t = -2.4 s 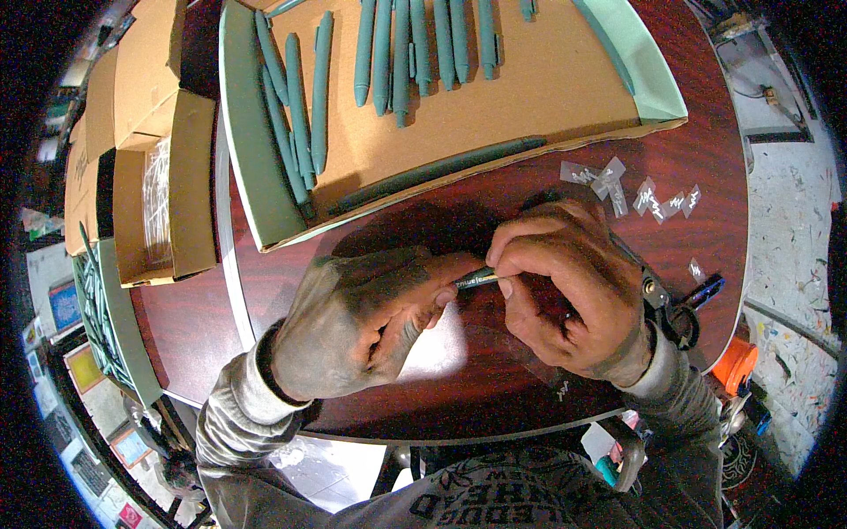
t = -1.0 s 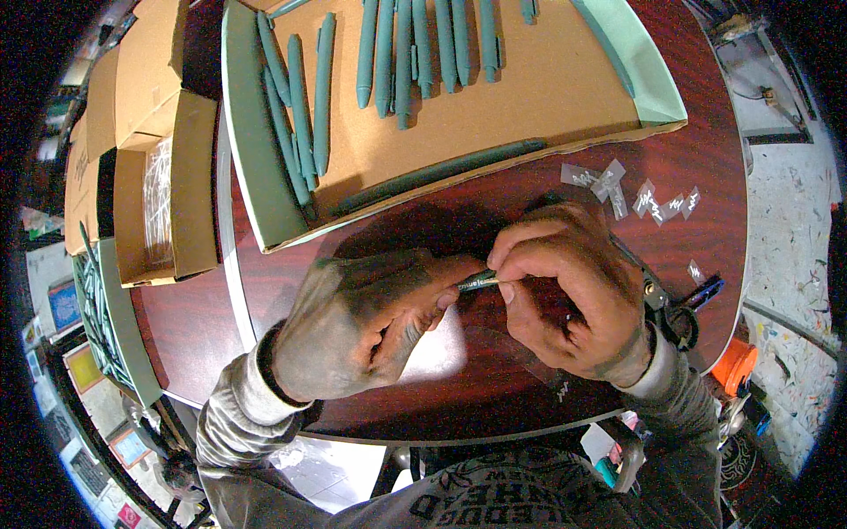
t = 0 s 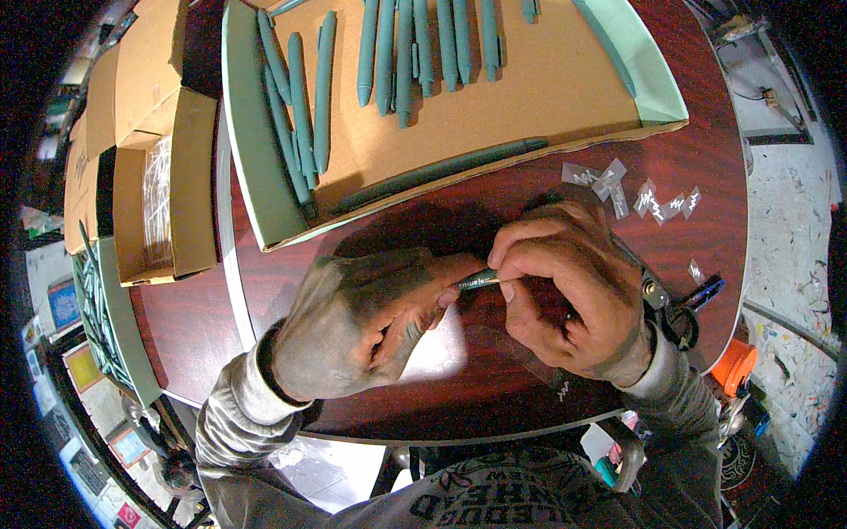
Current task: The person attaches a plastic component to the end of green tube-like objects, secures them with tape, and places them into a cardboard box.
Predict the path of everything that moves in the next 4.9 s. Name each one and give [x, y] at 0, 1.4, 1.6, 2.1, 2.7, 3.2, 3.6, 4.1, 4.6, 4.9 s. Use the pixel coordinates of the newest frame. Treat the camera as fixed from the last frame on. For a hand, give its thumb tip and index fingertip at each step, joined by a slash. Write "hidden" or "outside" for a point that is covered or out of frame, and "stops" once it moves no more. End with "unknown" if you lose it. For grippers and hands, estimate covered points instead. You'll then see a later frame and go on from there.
green pen with white lettering: [478, 279] [476, 281] [477, 280] [477, 282] [476, 281] [475, 286] [514, 275] [489, 234] [495, 236] [497, 236]
wooden toothpick: [516, 278] [512, 277] [513, 278] [513, 279] [512, 278] [515, 283] [526, 271] [541, 253] [538, 247] [536, 248]
left hand: [446, 313]/[466, 263] [440, 310]/[470, 265] [435, 311]/[469, 264] [436, 310]/[470, 264] [441, 309]/[468, 262] [431, 301]/[464, 272] [453, 298]/[465, 263] [474, 274]/[490, 242] [480, 282]/[486, 227] [483, 284]/[487, 223]
right hand: [519, 286]/[517, 271] [517, 277]/[513, 268] [518, 279]/[514, 269] [510, 294]/[515, 273] [511, 289]/[517, 275] [518, 285]/[514, 275] [557, 281]/[565, 266] [540, 264]/[537, 239] [535, 256]/[537, 234] [533, 255]/[535, 233]

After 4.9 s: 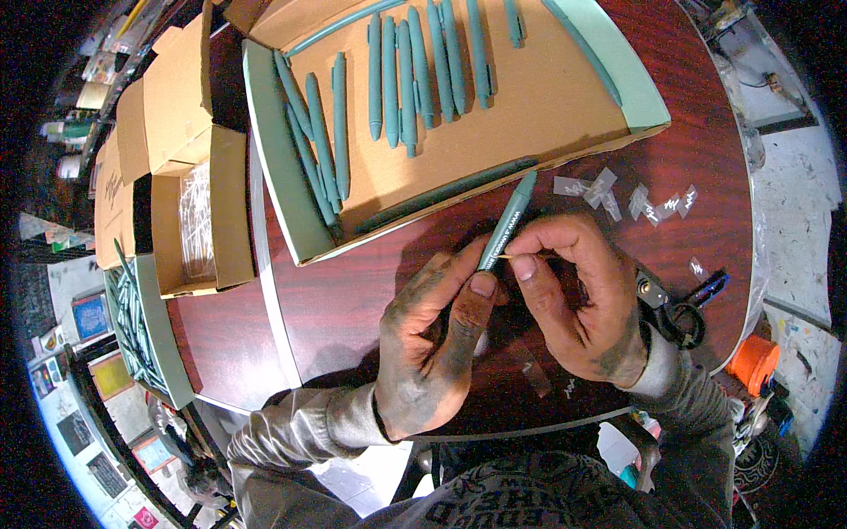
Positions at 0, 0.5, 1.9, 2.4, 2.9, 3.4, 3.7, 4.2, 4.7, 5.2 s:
wooden toothpick: [528, 255] [528, 256] [552, 245] [527, 252] [522, 256] [521, 257] [522, 259] [522, 260] [527, 262] [533, 258]
left hand: [483, 289]/[487, 236] [479, 286]/[490, 243] [469, 276]/[487, 250] [473, 276]/[485, 243] [477, 276]/[489, 246] [479, 276]/[490, 247] [478, 277]/[490, 248] [482, 276]/[492, 250] [478, 276]/[490, 258] [477, 281]/[490, 262]
right hand: [525, 262]/[526, 242] [523, 270]/[520, 246] [555, 251]/[557, 230] [523, 264]/[526, 248] [518, 267]/[520, 248] [518, 266]/[520, 248] [521, 268]/[519, 248] [522, 263]/[515, 249] [530, 267]/[525, 248] [536, 267]/[532, 246]

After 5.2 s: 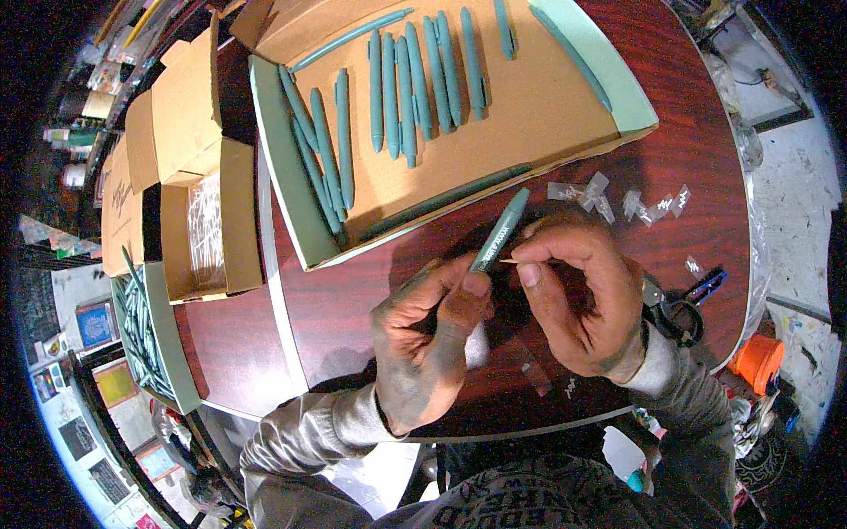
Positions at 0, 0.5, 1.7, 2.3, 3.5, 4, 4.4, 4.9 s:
left hand: [476, 284]/[488, 267] [488, 285]/[494, 264] [489, 285]/[494, 259] [490, 289]/[496, 254] [487, 284]/[498, 253] [488, 287]/[496, 253] stops

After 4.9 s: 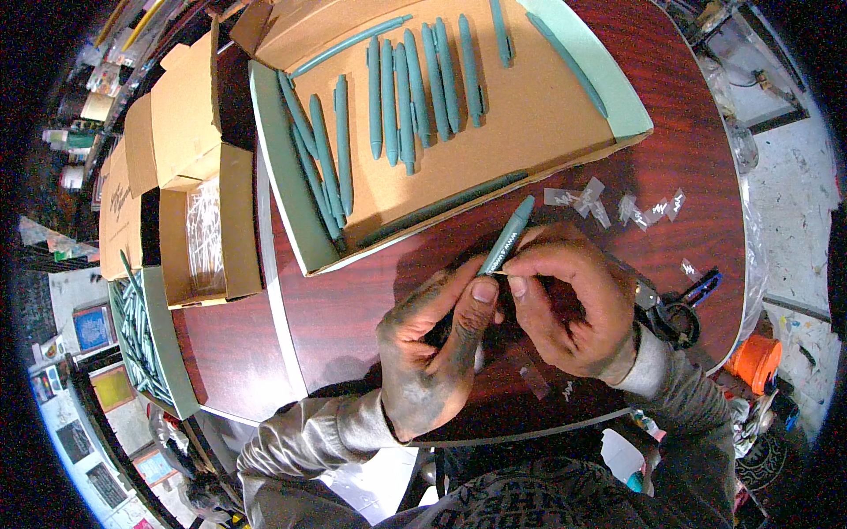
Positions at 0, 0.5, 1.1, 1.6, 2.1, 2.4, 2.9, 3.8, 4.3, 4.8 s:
green pen with white lettering: [494, 261] [494, 260] [492, 261] [493, 261] [493, 261] [493, 261] [495, 262] [458, 226] [355, 343] [364, 462]
wooden toothpick: [517, 274] [518, 275] [516, 275] [517, 274] [518, 274] [519, 273] [519, 273] [563, 212] hidden hidden
left hand: [482, 290]/[491, 252] [483, 288]/[494, 255] [484, 290]/[490, 252] [484, 292]/[493, 254] [483, 290]/[492, 252] [488, 293]/[491, 258] [488, 293]/[489, 249] [447, 255]/[472, 247] [389, 393]/[374, 283] [393, 468]/[376, 385]
right hand: [519, 280]/[516, 264] [519, 277]/[516, 261] [516, 279]/[513, 264] [517, 278]/[514, 262] [523, 279]/[520, 263] [520, 279]/[516, 263] [521, 276]/[517, 259] [590, 242]/[571, 221] [495, 388]/[507, 352] [497, 487]/[522, 480]

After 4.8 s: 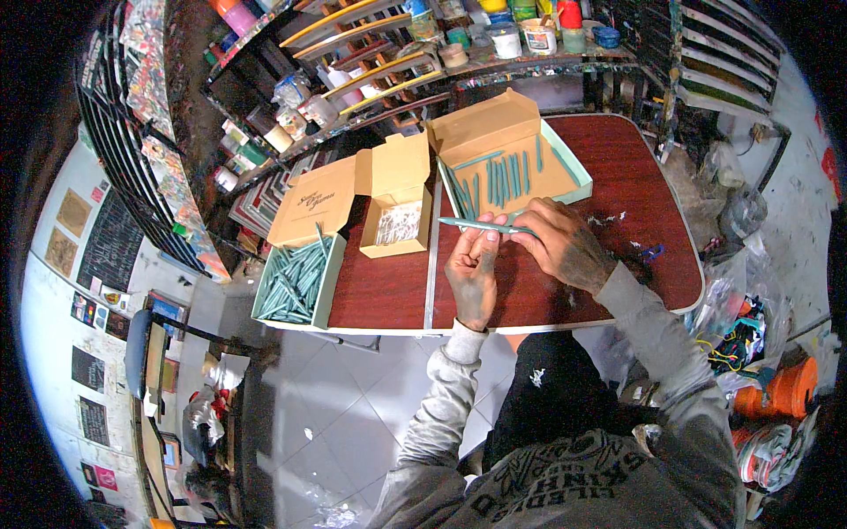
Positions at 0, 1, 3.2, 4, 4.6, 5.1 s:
green pen with white lettering: [486, 226] [273, 270] hidden hidden hidden hidden
green pen: hidden hidden hidden [472, 171] [478, 236] [473, 269]
left hand: [491, 234]/[491, 218] [293, 266]/[301, 268] [485, 252]/[480, 239] [478, 175]/[481, 179] [488, 235]/[494, 232] [481, 282]/[486, 273]
right hand: [519, 239]/[523, 226] [616, 229]/[608, 228] [682, 407]/[682, 403] [682, 303]/[680, 297] [531, 267]/[535, 252] [510, 308]/[506, 278]

